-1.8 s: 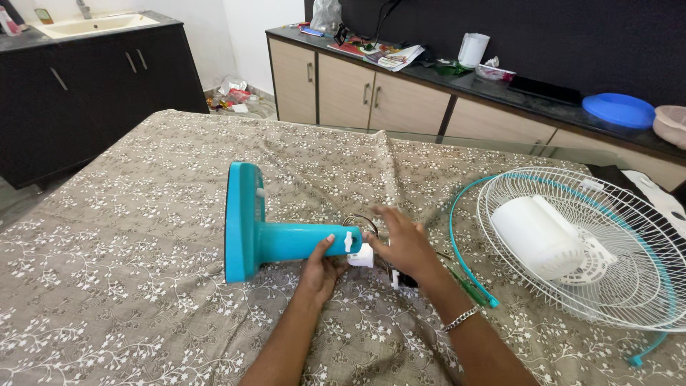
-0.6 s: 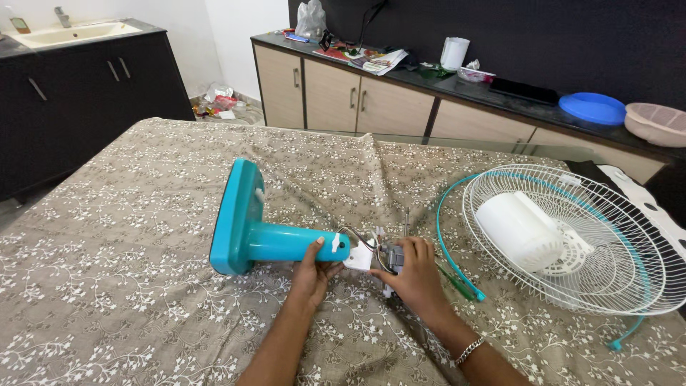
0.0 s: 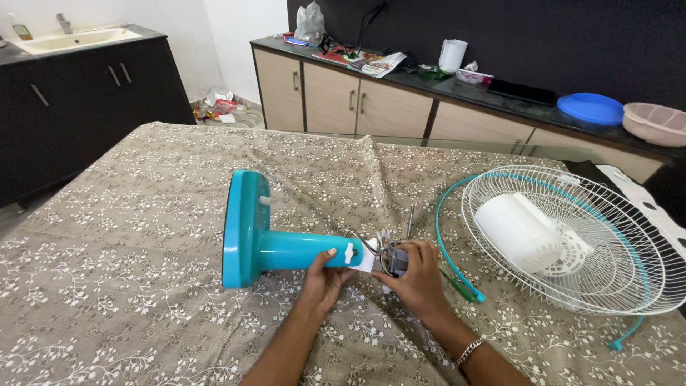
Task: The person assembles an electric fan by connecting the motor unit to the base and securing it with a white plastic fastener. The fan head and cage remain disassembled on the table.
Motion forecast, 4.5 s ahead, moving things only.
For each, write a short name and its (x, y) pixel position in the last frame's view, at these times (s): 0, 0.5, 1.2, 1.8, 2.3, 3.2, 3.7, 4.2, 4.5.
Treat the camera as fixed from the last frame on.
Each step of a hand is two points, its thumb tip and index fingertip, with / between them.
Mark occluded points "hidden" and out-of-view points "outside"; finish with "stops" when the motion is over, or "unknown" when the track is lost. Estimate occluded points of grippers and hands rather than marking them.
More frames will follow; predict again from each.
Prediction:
right hand: (375, 278)/(403, 246) (376, 263)/(397, 235) (373, 263)/(399, 237) (372, 263)/(398, 236) (375, 258)/(397, 233) (433, 256)/(439, 249) (433, 257)/(437, 253) (434, 249)/(434, 243) (432, 230)/(430, 226)

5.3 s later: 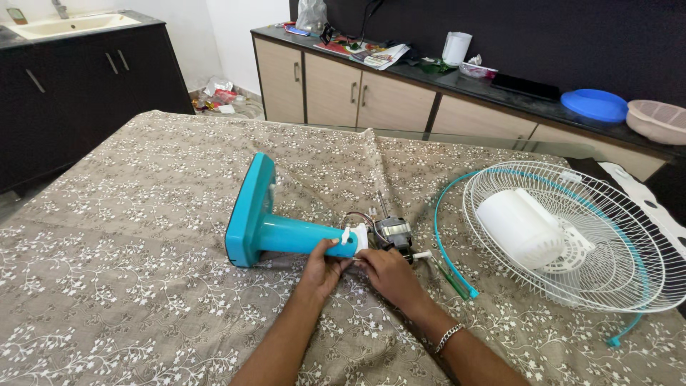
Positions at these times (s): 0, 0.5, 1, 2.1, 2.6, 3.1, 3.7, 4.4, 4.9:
small metal bolt: (357, 257) (359, 256) (360, 254) (365, 237) (354, 261) hidden hidden hidden hidden
right hand: (363, 266)/(361, 256) (353, 275)/(352, 270) (364, 257)/(362, 256) (371, 243)/(366, 238) (354, 265)/(348, 265) (347, 255)/(342, 258) (348, 254)/(341, 259) (351, 256)/(343, 256) (356, 253)/(348, 253)

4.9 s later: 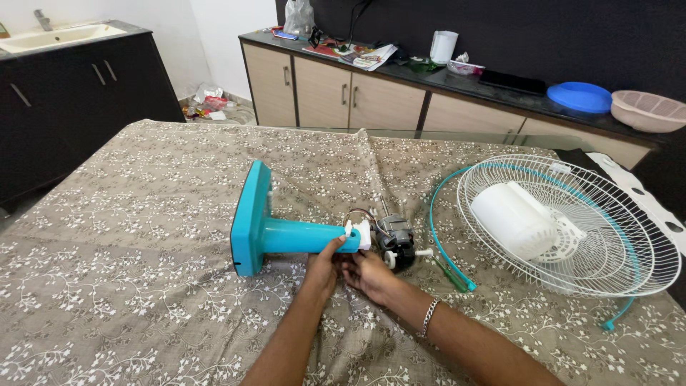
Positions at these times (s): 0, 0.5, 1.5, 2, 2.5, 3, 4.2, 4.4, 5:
white plastic wing knob: (348, 227) (350, 227) (349, 229) (347, 226) (347, 226) (344, 230) (343, 239) stops
right hand: (353, 253)/(346, 254) (351, 258)/(344, 252) (396, 220)/(408, 217) (391, 236)/(406, 212) (387, 251)/(406, 215) (388, 254)/(409, 220) (355, 253)/(354, 223) (347, 256)/(346, 231) (345, 256)/(356, 246)

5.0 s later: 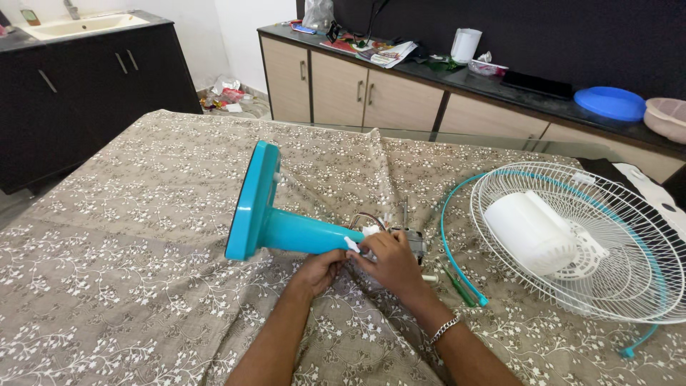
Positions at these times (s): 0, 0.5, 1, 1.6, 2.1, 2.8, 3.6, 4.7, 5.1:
right hand: (350, 259)/(362, 250) (349, 256)/(353, 242) (347, 241)/(353, 234) (344, 248)/(365, 250) (349, 249)/(352, 235) (346, 255)/(358, 244) (348, 240)/(352, 230) (357, 258)/(356, 241) (350, 254)/(350, 230)

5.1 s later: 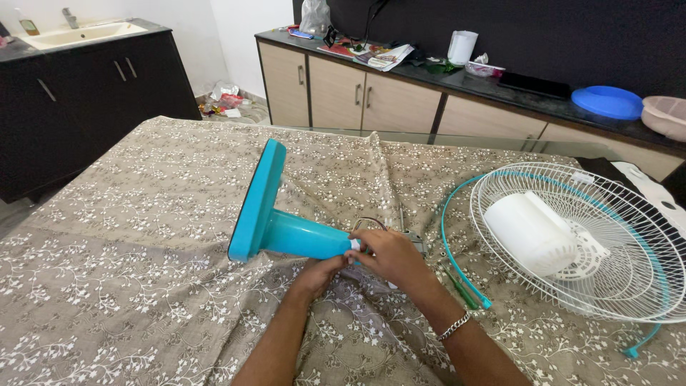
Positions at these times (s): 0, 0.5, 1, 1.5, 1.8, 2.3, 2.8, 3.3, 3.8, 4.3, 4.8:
fan motor unit with white bracket: (409, 244) (409, 244) (409, 244) (409, 244) (409, 244) (400, 259) (407, 258) (406, 259) (405, 257) (404, 256) (407, 249)
small metal nut: hidden hidden hidden hidden hidden hidden hidden hidden hidden (400, 222) (364, 243)
right hand: (350, 258)/(350, 235) (350, 249)/(366, 251) (354, 266)/(349, 239) (353, 253)/(369, 249) (349, 247)/(366, 257) (363, 232)/(378, 246) (445, 250)/(441, 246) (451, 253)/(449, 250) (447, 238)/(447, 251) (401, 224)/(403, 222) (364, 248)/(368, 240)

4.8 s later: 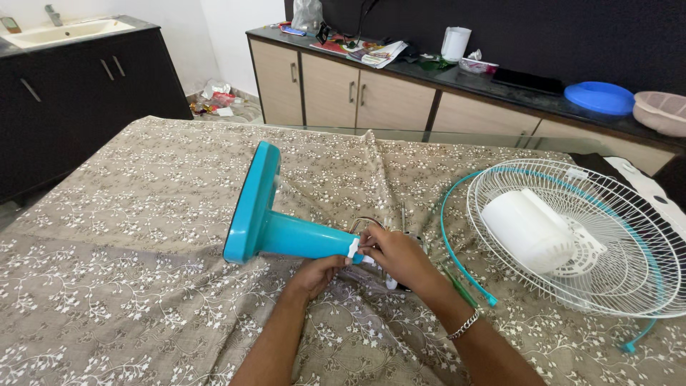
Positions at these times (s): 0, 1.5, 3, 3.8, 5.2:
right hand: (362, 251)/(366, 242) (368, 298)/(361, 296) (355, 258)/(361, 247) (360, 258)/(362, 251) (360, 256)/(364, 248)

